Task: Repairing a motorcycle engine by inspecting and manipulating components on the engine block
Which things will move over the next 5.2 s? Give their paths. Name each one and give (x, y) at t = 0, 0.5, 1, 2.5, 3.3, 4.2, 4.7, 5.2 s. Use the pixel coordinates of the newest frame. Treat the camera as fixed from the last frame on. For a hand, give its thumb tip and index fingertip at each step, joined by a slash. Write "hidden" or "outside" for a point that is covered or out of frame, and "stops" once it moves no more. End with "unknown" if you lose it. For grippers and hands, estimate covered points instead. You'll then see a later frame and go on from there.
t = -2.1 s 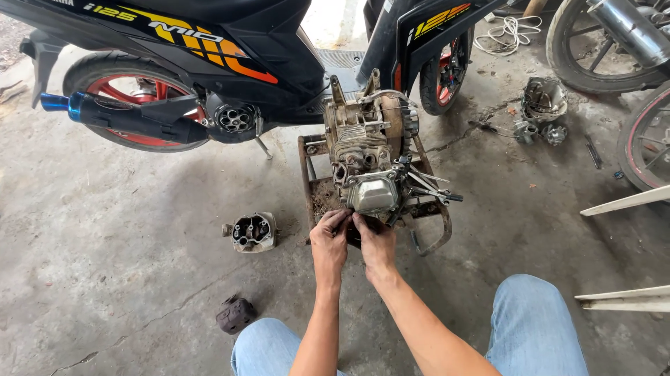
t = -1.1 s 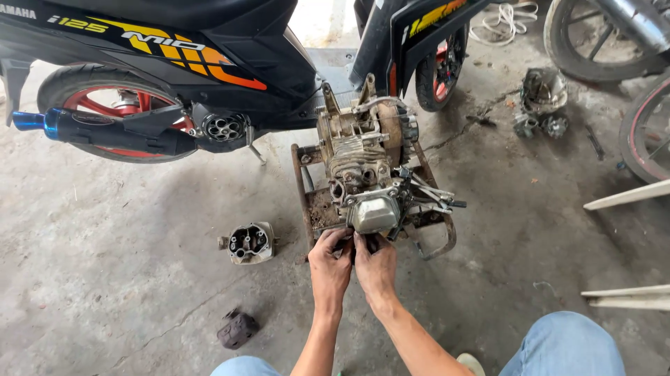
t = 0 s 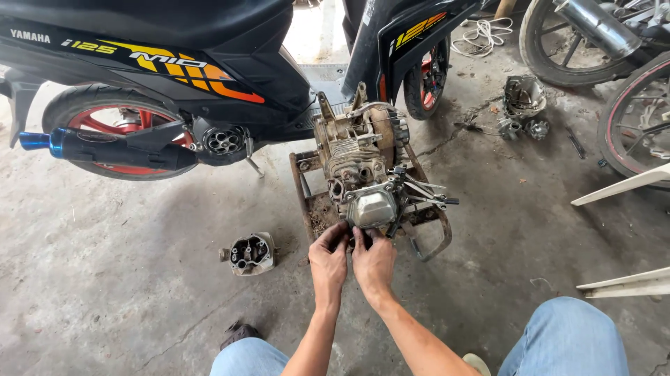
left hand: (347, 239)/(348, 225) (348, 234)/(347, 223) (350, 236)/(347, 223) (344, 260)/(351, 222) (351, 236)/(355, 225) (318, 248)/(328, 261) (319, 247)/(327, 261) (314, 246)/(312, 256)
right hand: (354, 228)/(358, 237) (356, 228)/(357, 232) (355, 230)/(359, 233) (358, 235)/(360, 233) (352, 229)/(361, 242) (434, 221)/(453, 223) (447, 229)/(450, 232) (441, 234)/(444, 237)

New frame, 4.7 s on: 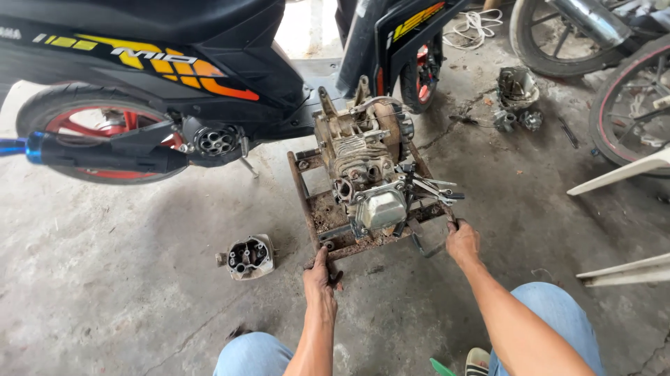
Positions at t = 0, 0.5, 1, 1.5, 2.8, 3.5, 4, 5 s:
left hand: (322, 248)/(330, 262) (315, 246)/(314, 257) (312, 234)/(309, 256) (338, 235)/(343, 220) (345, 242)/(362, 211) (376, 226)/(358, 186) (374, 211)/(375, 197) (379, 216)/(373, 194)
right hand: (451, 224)/(453, 227) (446, 230)/(448, 233) (400, 248)/(405, 253) (351, 230)/(361, 236) (360, 224)/(353, 234) (365, 234)/(354, 243) (362, 230)/(355, 248) (363, 229)/(357, 241)

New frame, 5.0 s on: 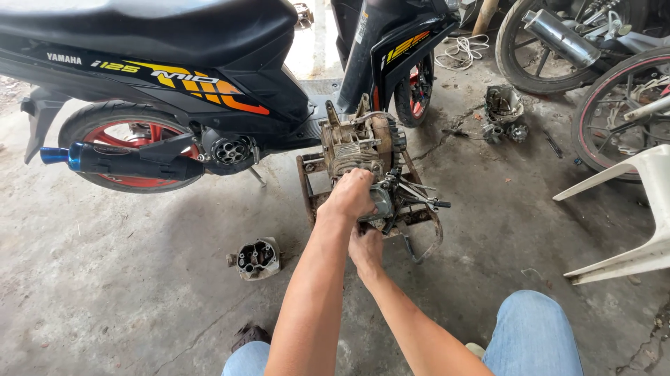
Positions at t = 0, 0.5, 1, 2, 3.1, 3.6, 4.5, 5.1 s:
right hand: (359, 226)/(354, 239) (355, 228)/(348, 234) (360, 229)/(363, 234) (353, 226)/(354, 231) (360, 230)/(352, 237) (355, 227)/(350, 239) (356, 221)/(349, 234) (353, 226)/(341, 225)

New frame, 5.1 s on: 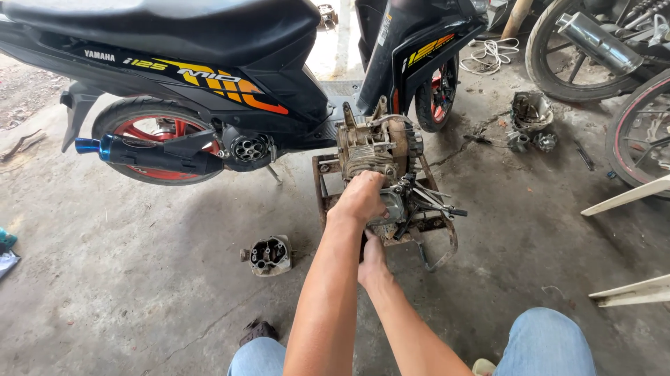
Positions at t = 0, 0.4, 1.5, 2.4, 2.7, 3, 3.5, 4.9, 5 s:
left hand: (385, 215)/(380, 196) (384, 213)/(379, 195) (357, 225)/(366, 231) (361, 222)/(364, 228) (356, 222)/(365, 228) (362, 222)/(362, 229) (361, 221)/(362, 229) (359, 219)/(365, 226) (361, 219)/(367, 226)
right hand: (367, 229)/(355, 226) (368, 229)/(366, 237) (381, 215)/(381, 194) (385, 208)/(381, 193) (386, 208)/(381, 192) (387, 204)/(382, 192) (389, 205)/(381, 191) (383, 213)/(381, 189) (384, 211)/(382, 189)

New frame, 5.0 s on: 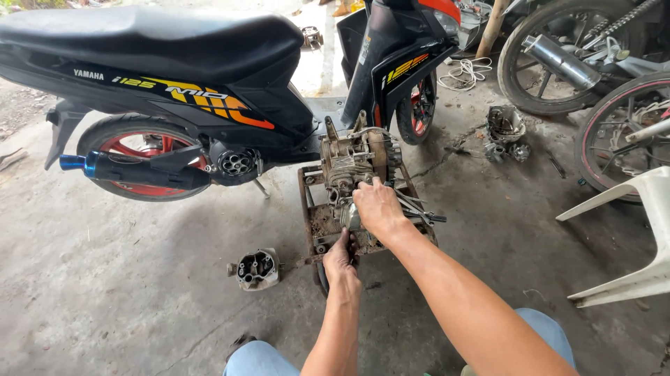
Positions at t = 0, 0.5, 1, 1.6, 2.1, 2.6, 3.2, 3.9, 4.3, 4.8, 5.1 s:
left hand: (344, 231)/(349, 238) (343, 228)/(348, 234) (342, 230)/(345, 238) (338, 232)/(345, 239) (337, 228)/(343, 235) (341, 232)/(346, 237) (345, 234)/(346, 240) (376, 236)/(361, 198) (378, 236)/(361, 198) (370, 243)/(360, 199) (365, 238)/(361, 197)
right hand: (365, 223)/(363, 202) (364, 218)/(362, 197) (361, 223)/(360, 200) (361, 221)/(361, 200) (360, 221)/(361, 204) (360, 224)/(362, 206) (362, 225)/(362, 205) (402, 225)/(417, 195) (390, 219)/(392, 184) (402, 205)/(398, 199) (405, 199)/(400, 193)

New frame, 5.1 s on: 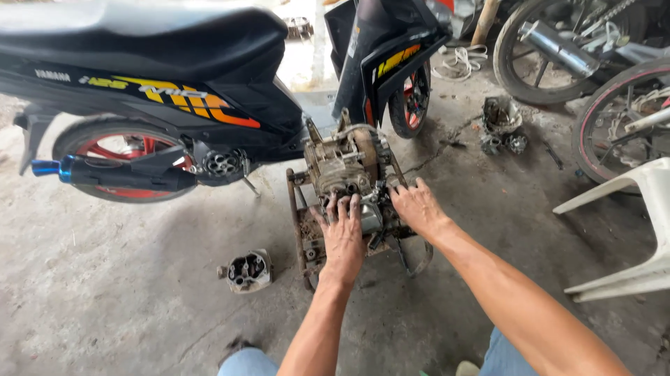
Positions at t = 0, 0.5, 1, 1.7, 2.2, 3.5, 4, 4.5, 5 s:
left hand: (359, 240)/(354, 198) (357, 240)/(349, 196) (358, 242)/(351, 196) (331, 237)/(342, 241) (336, 227)/(338, 196) (344, 244)/(359, 198) (346, 245)/(357, 197) stops
right hand: (400, 197)/(395, 191) (395, 201)/(387, 193) (399, 201)/(389, 189) (375, 228)/(372, 236) (380, 228)/(371, 239) (382, 234)/(382, 239) (378, 235)/(381, 240) (385, 238)/(377, 239) (384, 235)/(368, 237)

